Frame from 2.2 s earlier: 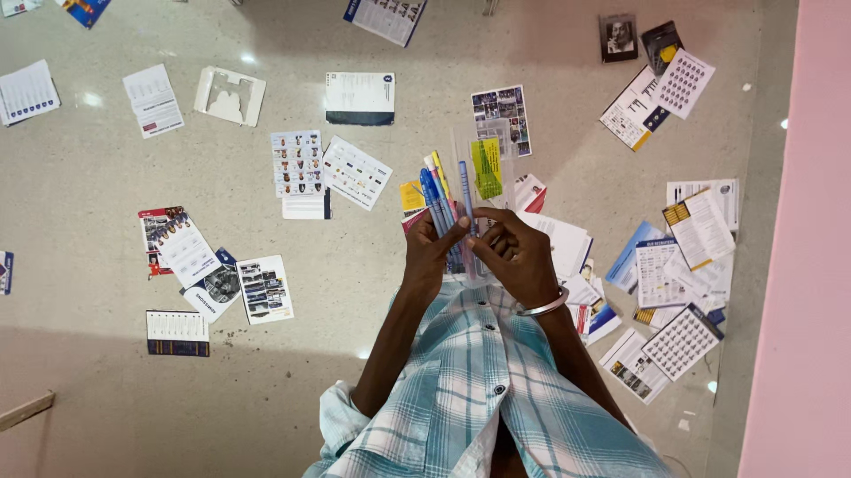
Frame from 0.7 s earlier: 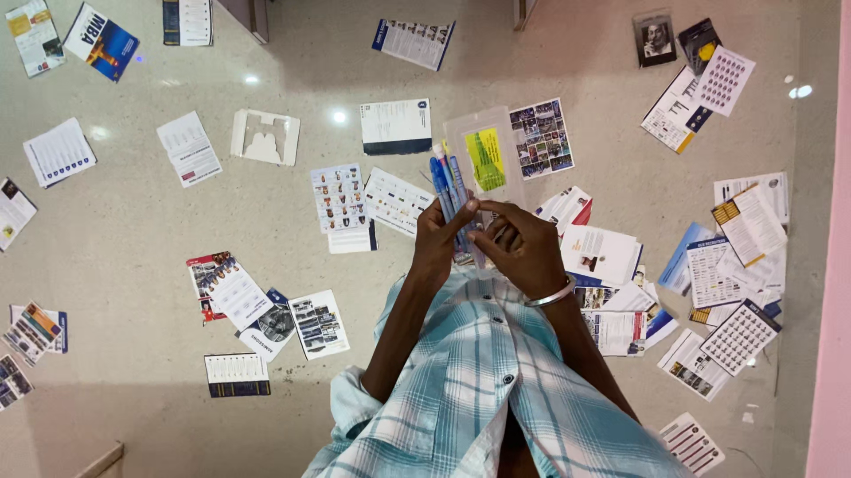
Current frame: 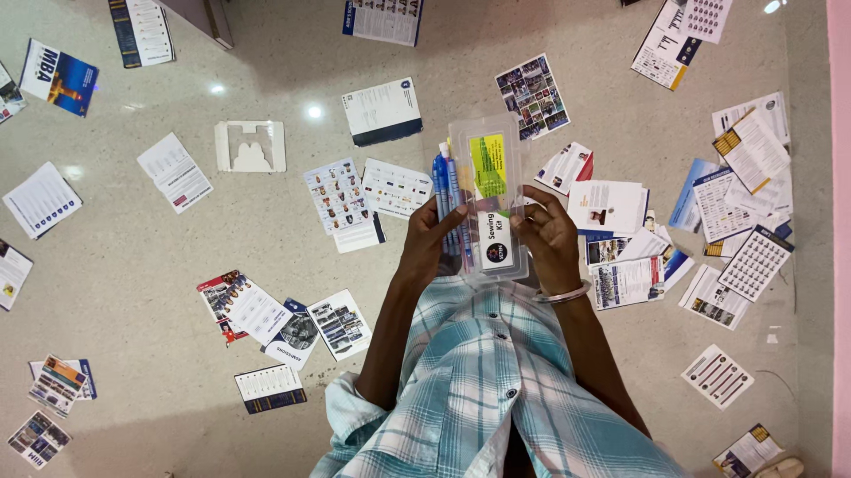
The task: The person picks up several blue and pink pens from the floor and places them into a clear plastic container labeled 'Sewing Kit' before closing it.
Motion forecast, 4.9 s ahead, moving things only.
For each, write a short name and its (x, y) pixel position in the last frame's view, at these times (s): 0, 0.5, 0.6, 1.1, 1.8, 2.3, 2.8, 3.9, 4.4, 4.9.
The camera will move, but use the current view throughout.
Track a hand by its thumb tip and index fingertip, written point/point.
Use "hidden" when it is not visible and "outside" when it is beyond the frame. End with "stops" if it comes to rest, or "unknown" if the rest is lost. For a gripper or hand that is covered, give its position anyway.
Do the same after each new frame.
bunch of blue and pink pens: (448, 199) (493, 228) (515, 240) (628, 345) (754, 436) outside outside outside outside outside
clear plastic lid labeled Sewing Kit: (489, 198) (545, 240) (567, 256) (655, 381) (740, 473) outside outside outside outside outside
left hand: (461, 210)/(466, 203) (505, 235)/(510, 228) (527, 250)/(532, 240) (632, 361)/(628, 357) (761, 453)/(745, 445) outside outside outside outside outside
right hand: (512, 222)/(521, 192) (566, 268)/(579, 237) (584, 289)/(599, 259) (651, 414)/(670, 394) outside outside outside outside outside outside

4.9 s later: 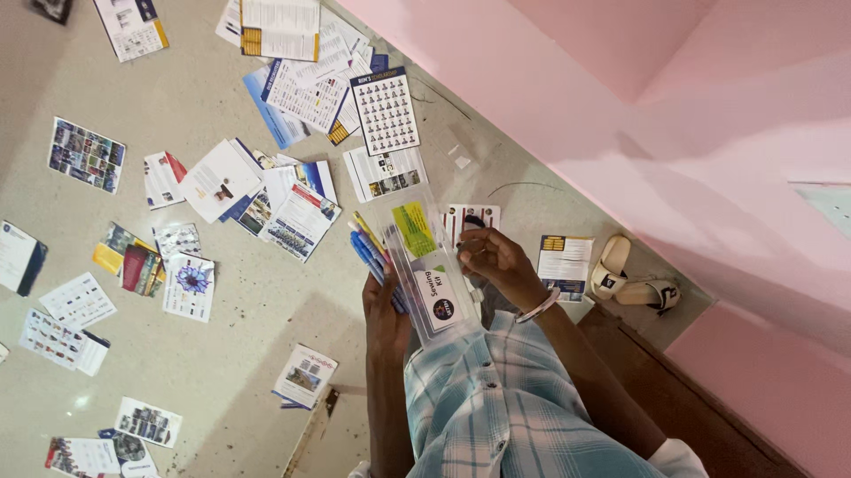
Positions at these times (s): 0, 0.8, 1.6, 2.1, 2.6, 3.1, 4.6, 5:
bunch of blue and pink pens: (379, 264) (409, 254) (429, 226) (439, 234) (438, 234) (417, 251) (219, 416) (156, 418)
clear plastic lid labeled Sewing Kit: (427, 267) (443, 245) (451, 216) (460, 226) (459, 225) (441, 243) (260, 386) (192, 378)
clear plastic container base: (456, 153) (456, 153) (456, 153) (456, 153) (459, 159) (426, 164) (208, 330) (110, 320)
left hand: (387, 268)/(395, 254) (419, 252)/(425, 252) (437, 224)/(443, 226) (445, 232)/(452, 237) (445, 232)/(452, 235) (424, 250)/(432, 251) (229, 421)/(242, 396) (162, 419)/(174, 390)
right hand: (465, 257)/(460, 238) (477, 215)/(479, 213) (466, 187)/(468, 172) (465, 182)/(462, 155) (466, 181)/(463, 155) (444, 187)/(444, 168) (309, 306)/(270, 304) (208, 290)/(184, 285)

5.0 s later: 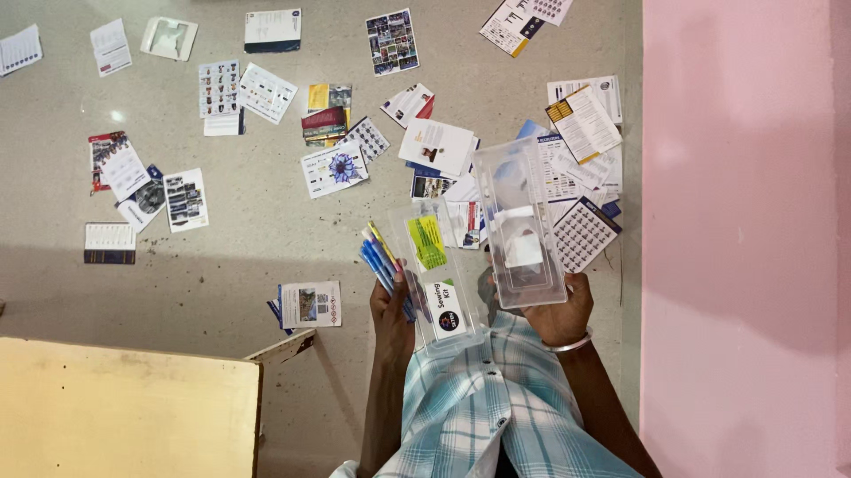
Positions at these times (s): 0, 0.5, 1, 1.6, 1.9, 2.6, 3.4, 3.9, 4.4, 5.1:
bunch of blue and pink pens: (387, 268) (392, 201) (373, 176) (213, 238) (151, 273) (79, 229) outside outside outside outside
clear plastic lid labeled Sewing Kit: (435, 276) (444, 196) (425, 168) (258, 218) (191, 247) (113, 204) outside outside outside outside
clear plastic container base: (520, 223) (524, 96) (486, 68) (214, 168) (118, 202) outside outside outside outside outside
left hand: (397, 276)/(408, 266) (406, 201)/(416, 198) (390, 179)/(400, 175) (225, 239)/(239, 228) (160, 272)/(172, 259) (77, 221)/(98, 216) outside outside outside outside
right hand: (569, 271)/(522, 237) (594, 130)/(526, 126) (550, 125)/(489, 123) (302, 184)/(288, 162) (215, 200)/(209, 191) (88, 132)/(109, 137) outside outside outside outside

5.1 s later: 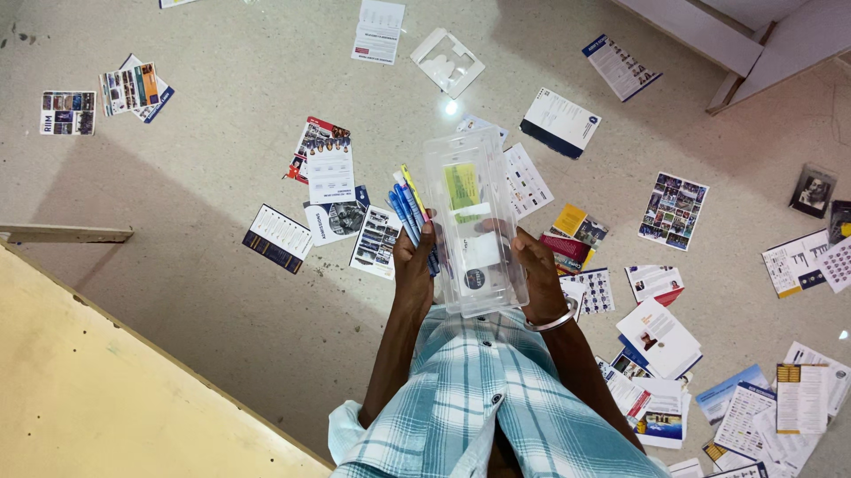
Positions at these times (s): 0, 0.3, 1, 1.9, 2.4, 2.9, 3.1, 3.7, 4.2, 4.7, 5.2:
bunch of blue and pink pens: (414, 219) (418, 224) (430, 238) (424, 248) (406, 250) (479, 249) (489, 248) (485, 247) (494, 252) (504, 243) (506, 236)
clear plastic lid labeled Sewing Kit: (468, 226) (473, 228) (487, 242) (493, 248) (502, 244) (501, 247) (498, 252) (490, 259) (487, 259) (488, 252) (497, 245)
clear plastic container base: (479, 223) (484, 228) (497, 240) (500, 242) (504, 240) (504, 242) (498, 247) (490, 253) (489, 252) (492, 247) (502, 241)
left hand: (429, 227)/(432, 216) (433, 233)/(437, 222) (446, 247)/(448, 237) (435, 252)/(438, 240) (416, 255)/(424, 243) (492, 256)/(499, 239) (504, 257)/(510, 238) (490, 254)/(502, 249) (493, 259)/(499, 247) (499, 261)/(486, 232) (500, 267)/(481, 229)
right hand: (515, 241)/(490, 225) (521, 247)/(494, 231) (535, 259)/(508, 244) (540, 268)/(514, 247) (541, 264)/(518, 247) (538, 264)/(515, 253) (532, 269)/(512, 261) (521, 272)/(502, 254) (522, 272)/(506, 255) (525, 265)/(508, 252) (539, 260)/(517, 247)

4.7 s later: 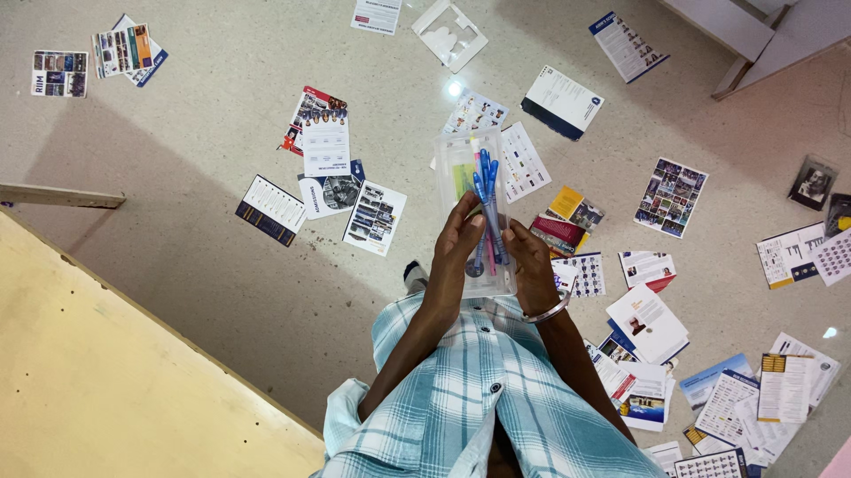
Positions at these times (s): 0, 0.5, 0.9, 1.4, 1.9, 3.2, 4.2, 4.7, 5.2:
bunch of blue and pink pens: (488, 208) (490, 202) (485, 205) (469, 212) (470, 214) (476, 219) (481, 220) (484, 217) (447, 204)
clear plastic lid labeled Sewing Kit: (472, 218) (481, 211) (475, 216) (474, 219) (474, 218) (478, 212) (482, 210) (487, 204) (525, 189)
clear plastic container base: (476, 212) (486, 207) (479, 212) (474, 215) (474, 212) (480, 208) (484, 205) (488, 200) (448, 190)
left hand: (478, 222)/(470, 197) (478, 226)/(462, 189) (494, 228)/(426, 179) (483, 225)/(429, 172) (477, 229)/(429, 173) (463, 231)/(440, 169) (473, 215)/(445, 170) (462, 212)/(459, 193) (427, 203)/(419, 185)
right hand: (508, 232)/(492, 218) (522, 226)/(501, 214) (515, 232)/(494, 223) (509, 231)/(488, 216) (510, 232)/(487, 216) (516, 229)/(493, 213) (520, 226)/(500, 212) (528, 220)/(507, 208) (549, 212)/(541, 194)

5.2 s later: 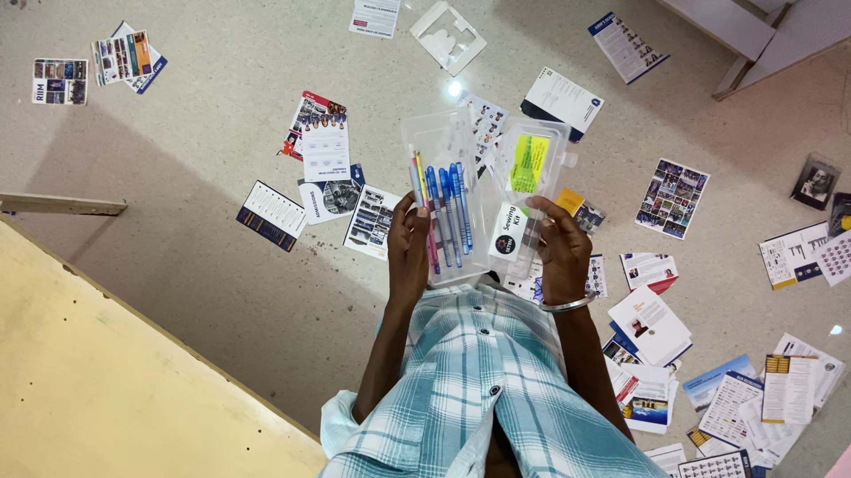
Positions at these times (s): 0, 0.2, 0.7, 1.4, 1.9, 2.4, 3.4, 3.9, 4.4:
bunch of blue and pink pens: (444, 214) (441, 216) (466, 222) (481, 231) (475, 232) (471, 204) (473, 221) (478, 237) (481, 237)
clear plastic lid labeled Sewing Kit: (523, 198) (544, 189) (513, 205) (498, 211) (518, 206) (499, 247) (490, 224) (507, 223) (497, 224)
clear plastic container base: (445, 199) (441, 200) (469, 205) (488, 215) (478, 215) (490, 213) (483, 218) (490, 226) (490, 224)
left hand: (424, 213)/(417, 194) (421, 213)/(411, 195) (445, 217)/(438, 199) (461, 227)/(460, 206) (454, 222)/(451, 206) (457, 221)/(463, 213) (461, 231)/(457, 208) (463, 230)/(464, 213) (457, 229)/(458, 209)
right hand: (547, 221)/(538, 202) (561, 219)/(566, 204) (511, 239)/(536, 198) (505, 238)/(522, 212) (542, 232)/(549, 217) (518, 247)/(532, 247) (523, 231)/(540, 204) (533, 224)/(558, 185) (519, 229)/(539, 193)

